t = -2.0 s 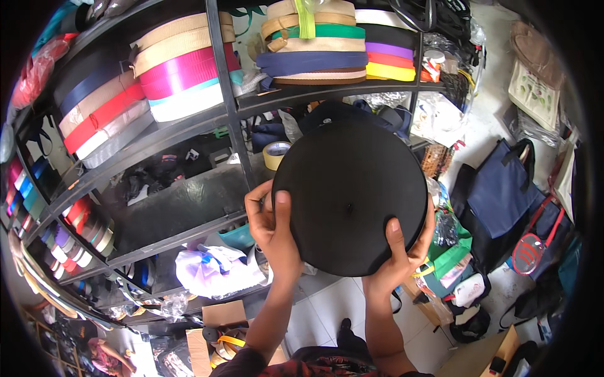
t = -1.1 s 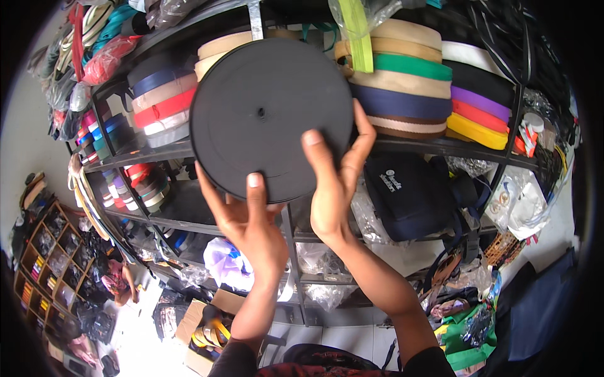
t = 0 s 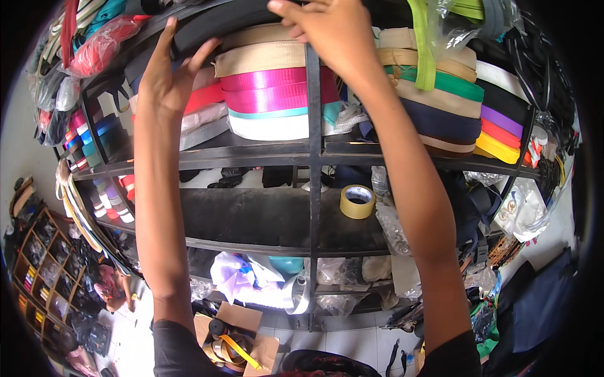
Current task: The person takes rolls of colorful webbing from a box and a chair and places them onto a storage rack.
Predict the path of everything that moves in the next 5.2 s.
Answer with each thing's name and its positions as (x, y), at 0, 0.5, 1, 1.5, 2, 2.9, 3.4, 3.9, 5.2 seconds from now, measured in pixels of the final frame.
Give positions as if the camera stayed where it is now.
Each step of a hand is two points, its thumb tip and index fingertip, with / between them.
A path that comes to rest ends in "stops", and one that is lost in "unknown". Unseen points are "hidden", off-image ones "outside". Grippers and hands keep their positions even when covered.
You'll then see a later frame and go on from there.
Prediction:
black webbing roll: (236, 19) (262, 16) (269, 17) (278, 15) (285, 13) (274, 21) hidden hidden hidden
left hand: (177, 21)/(187, 24) (218, 7)/(221, 26) (279, 17)/(238, 34) (287, 17)/(244, 43) (273, 17)/(233, 29) (307, 248)/(310, 247) (350, 363)/(356, 359) (334, 372)/(337, 369) outside
right hand: (277, 5)/(298, 2) (299, 3)/(321, 5) (327, 3)/(318, 12) (325, 5)/(326, 13) (325, 23)/(340, 21) (358, 264)/(352, 261) (358, 365)/(355, 364) outside outside

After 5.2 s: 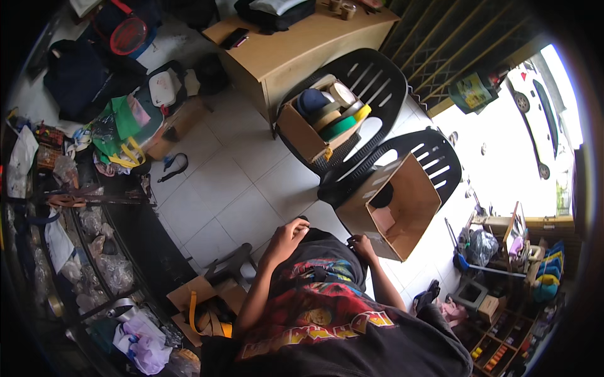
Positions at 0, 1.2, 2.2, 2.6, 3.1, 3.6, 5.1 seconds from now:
black webbing roll: (381, 195) (381, 195) (380, 202) (381, 199) (421, 211) (454, 214) (91, 168)
left hand: (306, 229)/(307, 224) (385, 225)/(384, 227) (371, 202)/(363, 200) (370, 205)/(364, 203) (406, 218)/(412, 202) (429, 235)/(430, 212) (76, 261)/(78, 243)
right hand: (351, 243)/(352, 243) (388, 235)/(388, 233) (386, 203)/(390, 204) (386, 202)/(386, 205) (421, 228)/(422, 219) (450, 240)/(455, 216) (160, 97)/(150, 82)

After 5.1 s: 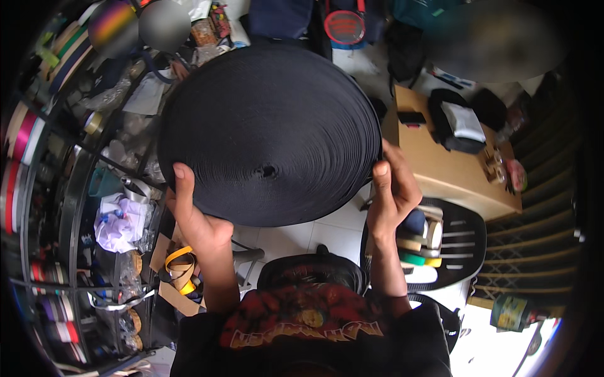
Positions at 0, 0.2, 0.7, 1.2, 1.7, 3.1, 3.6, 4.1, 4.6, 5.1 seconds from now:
black webbing roll: (271, 137) (258, 109) (217, 90) (169, 111) (142, 116) (165, 66) (177, 70) (167, 74) (155, 67) (125, 92)
left hand: (173, 170)/(183, 150) (178, 162)/(193, 140) (180, 163)/(172, 152) (150, 151)/(138, 147) (125, 148)/(127, 148) (145, 121)/(137, 116) (168, 116)/(158, 116) (155, 114)/(152, 115) (142, 106)/(135, 110) (119, 138)/(118, 147)
right hand: (372, 163)/(374, 140) (344, 138)/(363, 103) (274, 63)/(288, 43) (184, 70)/(197, 47) (179, 73)/(172, 58) (195, 38)/(199, 21) (211, 24)/(217, 16) (205, 23)/(204, 21) (205, 22)/(201, 18) (173, 48)/(168, 48)

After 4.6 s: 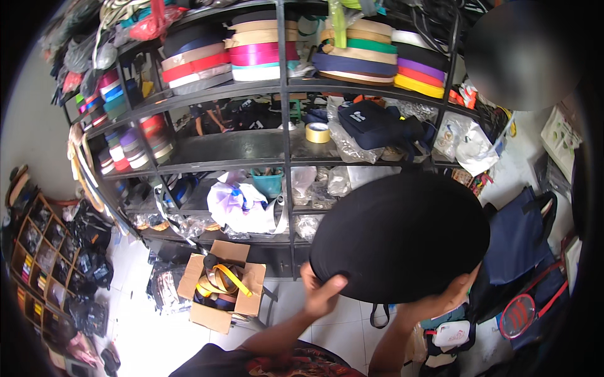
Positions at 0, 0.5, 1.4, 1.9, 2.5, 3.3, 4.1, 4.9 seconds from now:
black webbing roll: (399, 237) (352, 227) (148, 152) (146, 86) (155, 74) (152, 78) (214, 155) (269, 141)
left hand: (341, 273)/(337, 251) (293, 257)/(288, 242) (128, 166)/(140, 164) (136, 100)/(149, 91) (142, 87)/(153, 84) (147, 86)/(154, 85) (197, 158)/(205, 157) (261, 138)/(262, 144)
right hand: (471, 279)/(476, 250) (429, 249)/(429, 226) (160, 159)/(184, 141) (154, 65)/(167, 56) (164, 55)/(175, 51) (160, 64)/(171, 55) (229, 160)/(246, 160) (276, 151)/(291, 154)

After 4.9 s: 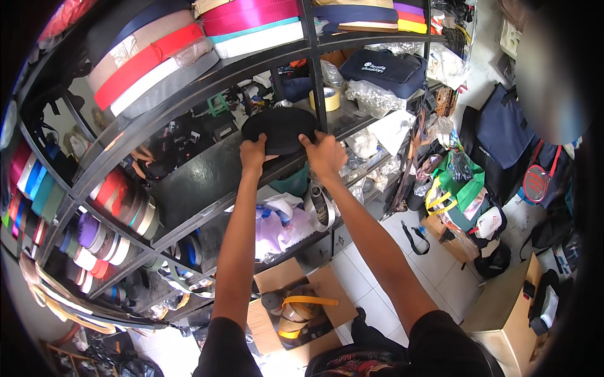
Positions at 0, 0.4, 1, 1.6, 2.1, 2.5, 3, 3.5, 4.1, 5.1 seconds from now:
left hand: (266, 132)/(264, 140) (270, 137)/(265, 156) (268, 291)/(275, 293) (340, 330)/(342, 331) (408, 348)/(407, 348) (429, 323)/(425, 325) (444, 319)/(441, 317) (438, 321)/(434, 320) (435, 328)/(430, 327) (428, 338)/(423, 338)
right hand: (304, 137)/(319, 134) (311, 142)/(323, 134) outside outside outside outside outside outside outside outside

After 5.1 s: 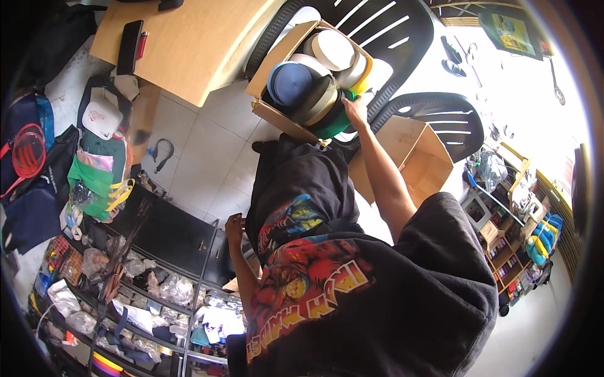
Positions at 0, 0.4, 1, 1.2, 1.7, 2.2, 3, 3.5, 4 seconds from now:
green webbing roll: (337, 115) (339, 116) (375, 141) (379, 138) (367, 200) (216, 330) (173, 342) (172, 343) (183, 353)
left hand: (239, 215)/(241, 214) (283, 146)/(284, 133) (310, 147)/(321, 131) (314, 145)/(322, 134) (321, 173)/(332, 130) (178, 276)/(169, 248) (194, 342)/(180, 330) (191, 341)/(193, 338) (201, 351)/(205, 347)
right hand: (342, 97)/(355, 93) (345, 107)/(363, 102) (388, 145)/(405, 137) (394, 143)/(410, 132) (397, 205)/(391, 159) (277, 339)/(229, 312) (151, 339)/(130, 326) (150, 335)/(141, 330) (166, 345)/(158, 342)

